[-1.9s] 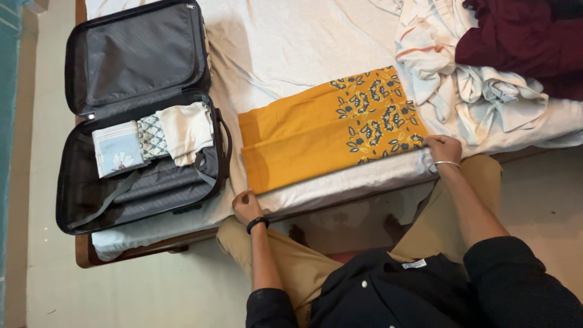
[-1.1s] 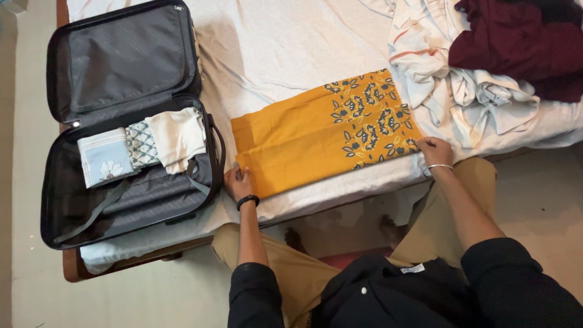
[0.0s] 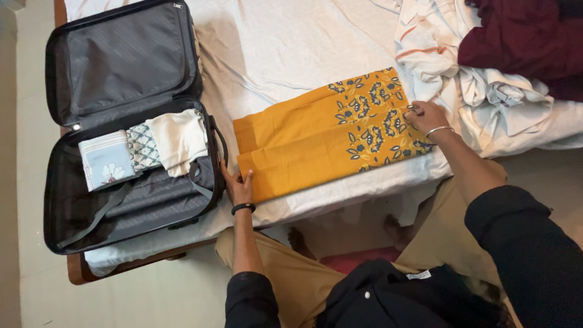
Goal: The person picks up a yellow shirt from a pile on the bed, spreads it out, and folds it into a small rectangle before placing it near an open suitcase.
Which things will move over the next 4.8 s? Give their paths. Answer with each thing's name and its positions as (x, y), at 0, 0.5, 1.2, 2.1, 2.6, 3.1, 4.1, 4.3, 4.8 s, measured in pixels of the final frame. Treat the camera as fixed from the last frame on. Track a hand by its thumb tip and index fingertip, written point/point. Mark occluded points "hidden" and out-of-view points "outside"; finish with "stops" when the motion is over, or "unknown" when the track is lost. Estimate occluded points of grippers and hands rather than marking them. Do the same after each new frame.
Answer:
left hand: (250, 170)/(220, 159) (247, 175)/(236, 177) (246, 192)/(246, 199) (251, 196)/(248, 206) (284, 185)/(270, 175) (339, 166)/(334, 147) (337, 168)/(334, 147) (337, 168)/(334, 148) (338, 170)/(330, 151)
right hand: (406, 115)/(413, 102) (415, 102)/(417, 99) (418, 139)/(424, 147) (418, 147)/(430, 153) (380, 151)/(388, 133) (344, 167)/(344, 144) (382, 143)/(395, 119) (389, 145)/(409, 123) (399, 159)/(427, 144)

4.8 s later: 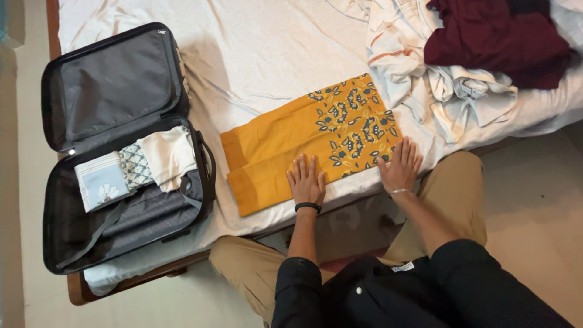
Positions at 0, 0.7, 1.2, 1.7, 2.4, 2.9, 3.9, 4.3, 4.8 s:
left hand: (321, 173)/(312, 156) (326, 172)/(312, 152) (357, 161)/(349, 140) (336, 156)/(320, 138) (283, 176)/(265, 161) (261, 189)/(243, 178) (243, 211)/(237, 212) (239, 209)/(238, 212) (233, 207)/(236, 203)
right hand: (378, 157)/(403, 140) (373, 169)/(369, 154) (371, 170)/(368, 157) (373, 170)/(369, 157) (373, 170)/(369, 157) (374, 171)/(371, 156) (406, 147)/(417, 142) (399, 140)/(406, 146) (414, 133)/(416, 131)

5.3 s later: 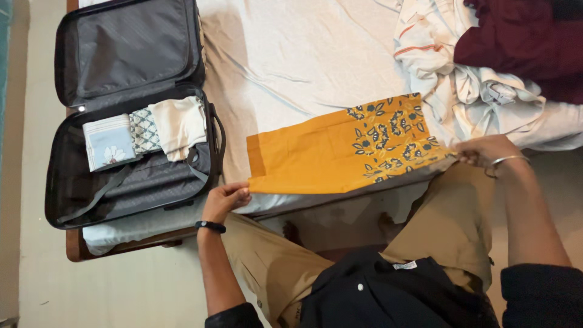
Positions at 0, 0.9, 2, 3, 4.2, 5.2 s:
left hand: (244, 191)/(246, 190) (249, 143)/(246, 143) (266, 141)/(246, 137) (318, 154)/(315, 135) (270, 156)/(246, 147) (263, 178)/(245, 174)
right hand: (459, 151)/(461, 157) (417, 105)/(426, 104) (405, 112)/(419, 100) (327, 148)/(332, 125) (385, 125)/(400, 103) (383, 164)/(421, 153)

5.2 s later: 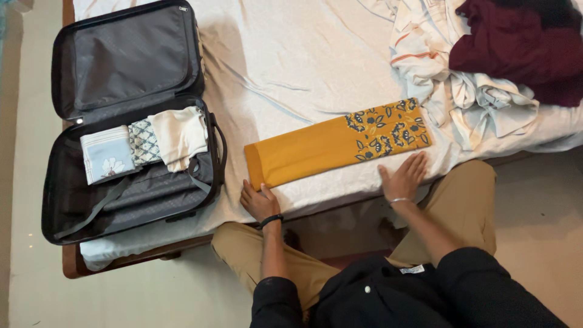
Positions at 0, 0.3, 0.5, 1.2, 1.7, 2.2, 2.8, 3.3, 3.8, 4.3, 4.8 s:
yellow floral-print shirt: (336, 145) (336, 145) (336, 145) (337, 142) (337, 141) (336, 141) (361, 133) (367, 135) (363, 134) (341, 141) (337, 142)
left hand: (262, 184)/(245, 180) (263, 183)/(246, 182) (260, 184)/(246, 182) (286, 183)/(272, 171) (297, 180)/(270, 167) (291, 177)/(265, 164) (341, 169)/(341, 161) (337, 182)/(341, 173) (333, 169)/(306, 147) (262, 172)/(261, 173) (263, 182)/(259, 177)
right hand: (380, 166)/(418, 153) (330, 190)/(340, 164) (310, 193)/(312, 168) (300, 198)/(300, 172) (304, 197)/(306, 172) (306, 200)/(308, 175) (354, 139)/(344, 145) (341, 139)/(343, 142) (332, 134)/(331, 134) (369, 142)/(370, 136) (415, 150)/(410, 137)

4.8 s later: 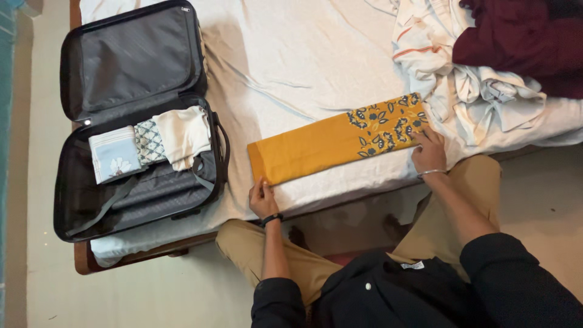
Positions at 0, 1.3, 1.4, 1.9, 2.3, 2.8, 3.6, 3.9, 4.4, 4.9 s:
left hand: (265, 183)/(261, 178) (244, 160)/(239, 157) (248, 158)/(237, 151) (272, 182)/(260, 168) (273, 186)/(261, 173) (271, 185)/(263, 173) (278, 190)/(272, 168) (279, 185)/(269, 172) (269, 174)/(262, 176) (266, 174)/(260, 178)
right hand: (418, 147)/(413, 134) (433, 97)/(439, 86) (427, 98)/(437, 85) (396, 138)/(407, 117) (372, 152)/(368, 134) (313, 182)/(297, 157) (304, 186)/(300, 160) (298, 189)/(301, 161) (295, 191)/(298, 163) (296, 193)/(302, 163)

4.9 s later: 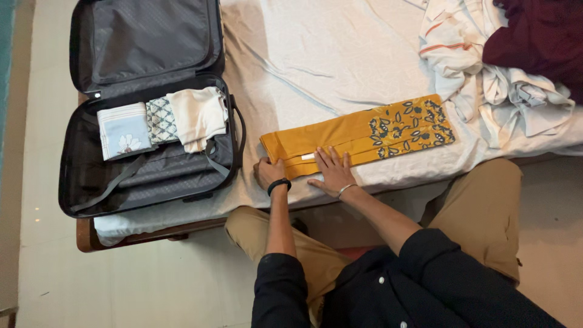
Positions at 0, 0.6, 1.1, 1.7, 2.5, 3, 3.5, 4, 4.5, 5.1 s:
yellow floral-print shirt: (357, 137) (366, 134) (380, 128) (381, 131) (381, 133) (381, 133) (381, 133) (381, 133) (378, 132) (356, 143)
left hand: (279, 160)/(272, 163) (299, 141)/(291, 142) (341, 138)/(335, 133) (343, 163)/(330, 140) (344, 153)/(334, 129) (339, 152)/(333, 132) (333, 163)/(319, 146) (331, 174)/(324, 162) (319, 159)/(314, 157) (299, 164)/(296, 159)
right hand: (309, 182)/(317, 151) (326, 156)/(324, 139) (338, 127)/(336, 128) (347, 137)/(353, 129) (343, 137)/(344, 123) (339, 142)/(344, 121) (343, 155)/(354, 131) (348, 167)/(358, 144) (349, 172)/(357, 149) (330, 186)/(335, 164)

